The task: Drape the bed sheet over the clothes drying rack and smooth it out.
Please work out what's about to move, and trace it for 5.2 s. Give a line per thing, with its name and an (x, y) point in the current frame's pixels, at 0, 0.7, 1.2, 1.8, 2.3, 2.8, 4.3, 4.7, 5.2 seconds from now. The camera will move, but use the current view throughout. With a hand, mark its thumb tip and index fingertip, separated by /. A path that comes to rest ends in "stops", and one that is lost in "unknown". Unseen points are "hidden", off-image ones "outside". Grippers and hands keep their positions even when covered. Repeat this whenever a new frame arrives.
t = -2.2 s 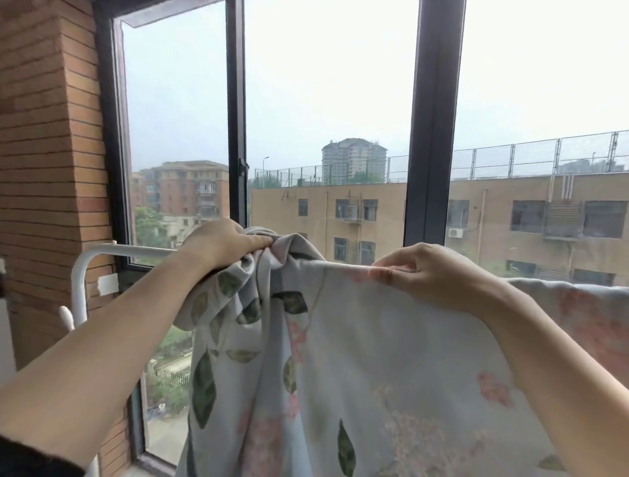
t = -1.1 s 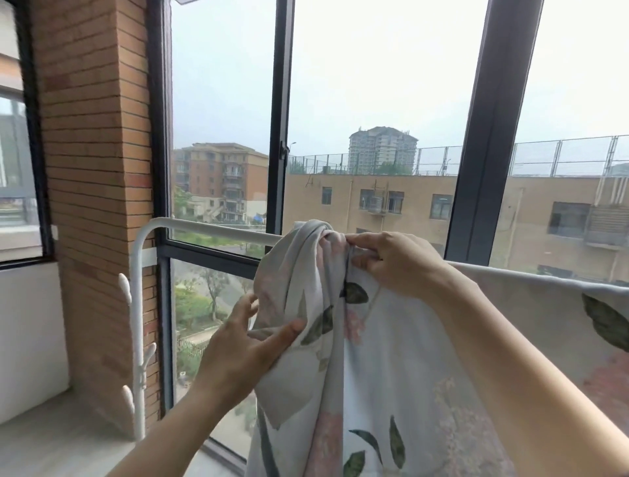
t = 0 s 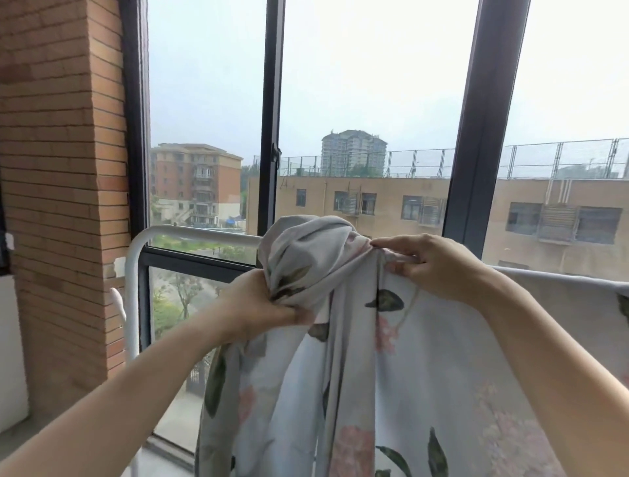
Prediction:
light blue floral bed sheet: (393, 359) (388, 351) (382, 348) (380, 343) (364, 348) (360, 354) outside stops
left hand: (315, 316)/(305, 296) (317, 234)/(280, 221) (249, 266)/(224, 256) (258, 203)/(236, 214) (221, 221)/(205, 224) (222, 225)/(206, 216) outside outside (21, 335)/(26, 328)
right hand: (385, 262)/(366, 239) (388, 270)/(376, 242) (385, 270)/(369, 248) (382, 267)/(366, 247) (382, 266)/(365, 247) (351, 256)/(364, 255) outside outside (56, 330)/(58, 327)

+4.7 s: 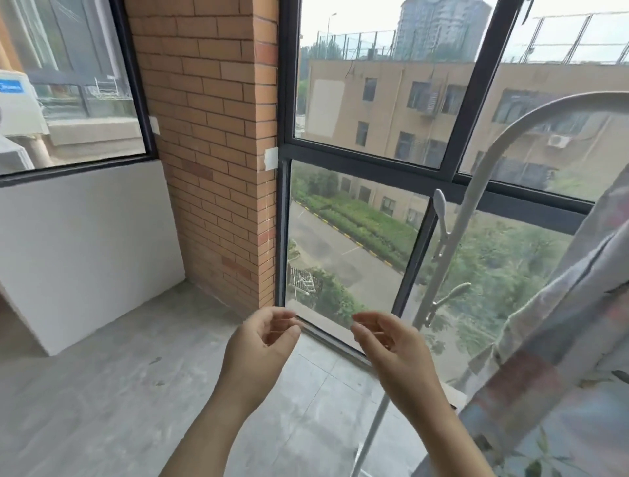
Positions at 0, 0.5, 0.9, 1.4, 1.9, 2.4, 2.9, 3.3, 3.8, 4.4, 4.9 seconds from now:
light blue floral bed sheet: (560, 374) (560, 374) (560, 374) (560, 374) (560, 374) (560, 374) (560, 374) (560, 374) outside outside outside
left hand: (296, 327)/(298, 315) (298, 230)/(300, 223) (308, 200)/(312, 195) (393, 205)/(397, 200) (460, 214)/(465, 209) (538, 239)/(545, 236) outside outside outside outside outside
right hand: (353, 327)/(349, 321) (332, 229)/(330, 225) (331, 210)/(331, 207) (411, 209)/(412, 206) (475, 221)/(479, 218) (552, 251)/(554, 245) outside outside outside outside outside

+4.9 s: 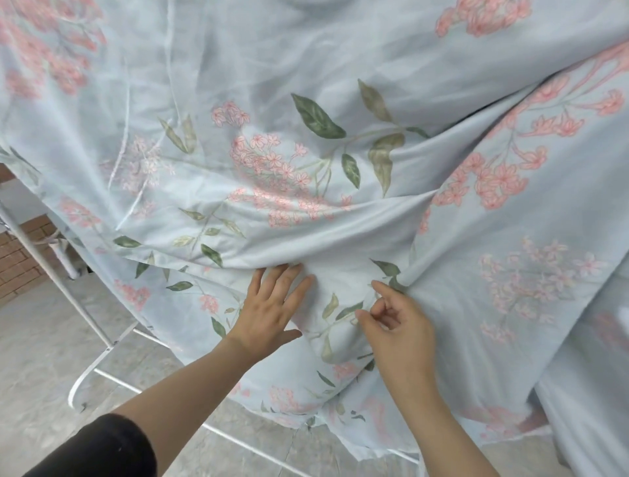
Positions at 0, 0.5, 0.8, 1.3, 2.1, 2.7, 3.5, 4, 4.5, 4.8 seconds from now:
light blue floral bed sheet: (349, 207) (356, 209) (353, 209) (338, 220) (338, 252) (324, 283) (320, 297) (314, 309) (324, 312) (325, 312)
left hand: (297, 341)/(304, 279) (312, 313)/(316, 310) (312, 327)/(293, 324) (307, 342)/(293, 349) (308, 331)/(297, 338) (307, 337)/(296, 341) (303, 363)/(292, 364) (303, 380)/(295, 379) (302, 382)/(294, 384) (300, 386)/(291, 390)
right hand: (361, 313)/(370, 281) (323, 343)/(366, 267) (370, 319)/(357, 312) (358, 358)/(352, 359) (352, 349)/(344, 342) (346, 350)/(339, 340) (340, 375)/(334, 364) (339, 385)/(335, 373) (333, 392)/(329, 382) (328, 396)/(324, 387)

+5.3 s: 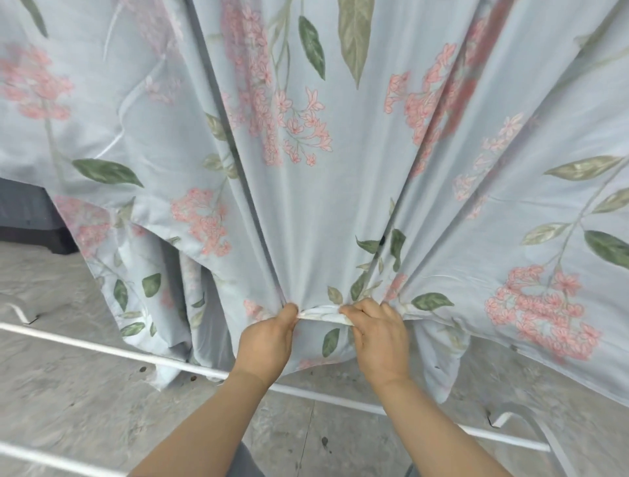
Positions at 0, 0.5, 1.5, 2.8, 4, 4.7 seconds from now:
light blue floral bed sheet: (329, 177) (327, 185) (341, 180) (344, 11) outside hidden
left hand: (287, 328)/(290, 324) (278, 333)/(289, 320) (297, 320)/(287, 314) (336, 3)/outside unknown
right hand: (359, 324)/(344, 310) (350, 342)/(338, 325) (353, 324)/(351, 295) outside unknown

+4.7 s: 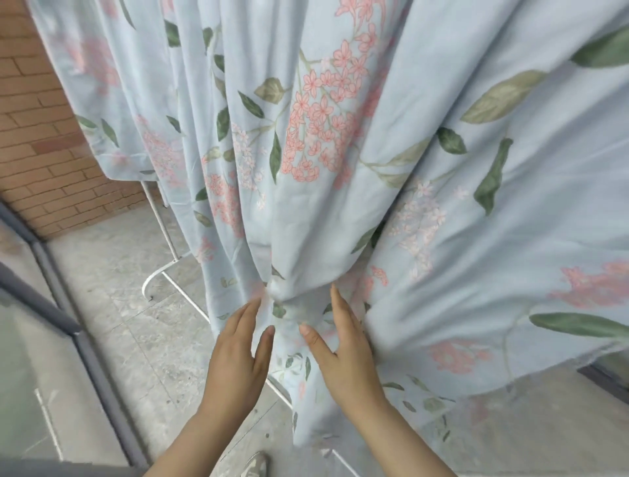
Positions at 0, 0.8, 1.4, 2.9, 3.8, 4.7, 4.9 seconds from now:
light blue floral bed sheet: (349, 187) (427, 201) (427, 201) (427, 201) (427, 201) (432, 455) (430, 454)
left hand: (270, 328)/(261, 297) (409, 441)/(392, 400) outside outside outside (426, 471)/(422, 470) outside
right hand: (303, 325)/(334, 283) (471, 450)/(471, 383) outside/(592, 476) outside (453, 448)/(447, 444) (438, 439)/(436, 441) (434, 432)/(429, 433)

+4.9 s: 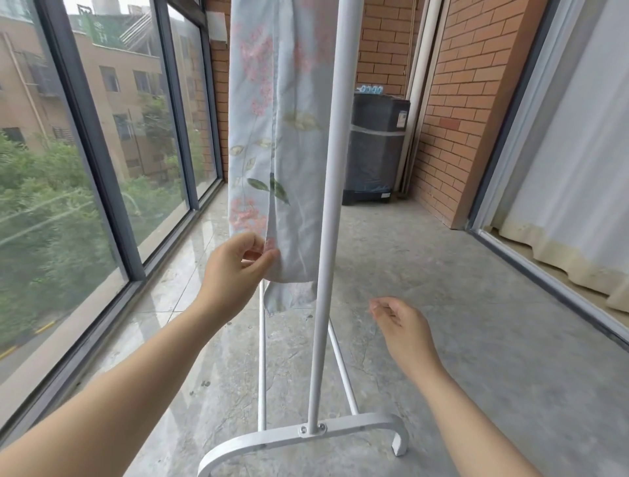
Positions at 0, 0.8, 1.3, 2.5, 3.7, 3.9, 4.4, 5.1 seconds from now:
light blue floral bed sheet: (280, 133) (289, 168) (306, 182) (313, 193) (307, 241) (308, 246) (306, 249) (306, 244)
left hand: (274, 252)/(268, 263) (244, 327)/(242, 337) (274, 342)/(273, 352) (278, 354)/(276, 358) (313, 399)/(315, 400) (317, 399)/(318, 400) (316, 399)/(316, 399) (312, 400)/(313, 398)
right hand: (374, 303)/(367, 303) (351, 305)/(347, 307) (339, 298)/(331, 307) (364, 333)/(373, 354) (345, 391)/(350, 415) (339, 399)/(339, 402) (333, 397)/(329, 398) (324, 398)/(322, 406)

